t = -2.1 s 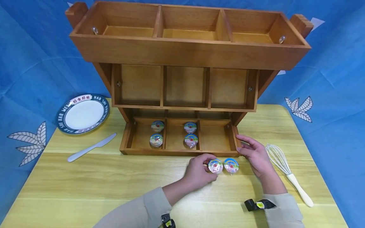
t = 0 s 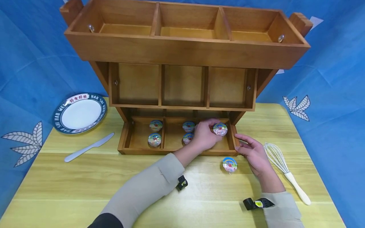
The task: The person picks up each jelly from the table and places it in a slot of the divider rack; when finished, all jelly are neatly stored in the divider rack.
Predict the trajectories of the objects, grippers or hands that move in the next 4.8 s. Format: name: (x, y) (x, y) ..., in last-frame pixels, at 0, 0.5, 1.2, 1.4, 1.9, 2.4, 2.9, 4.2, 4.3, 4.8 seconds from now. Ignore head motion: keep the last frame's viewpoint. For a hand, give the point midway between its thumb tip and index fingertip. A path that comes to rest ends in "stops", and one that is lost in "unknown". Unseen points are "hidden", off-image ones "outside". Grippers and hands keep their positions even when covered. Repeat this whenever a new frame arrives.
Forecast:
left hand: (222, 129) (222, 127) (222, 128) (222, 128) (222, 128) (223, 135) (226, 159) (232, 168) (231, 168) (228, 165)

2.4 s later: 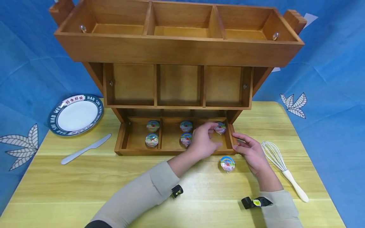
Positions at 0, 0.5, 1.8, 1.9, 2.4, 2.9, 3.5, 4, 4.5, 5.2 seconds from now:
small jelly cup with colorful lid: (228, 163) (228, 163) (227, 164) (227, 165) (224, 162) (222, 143) (222, 136) (222, 137) (222, 139) (222, 140)
left hand: (221, 134) (223, 158) (230, 167) (229, 167) (226, 164) (225, 144) (224, 137) stops

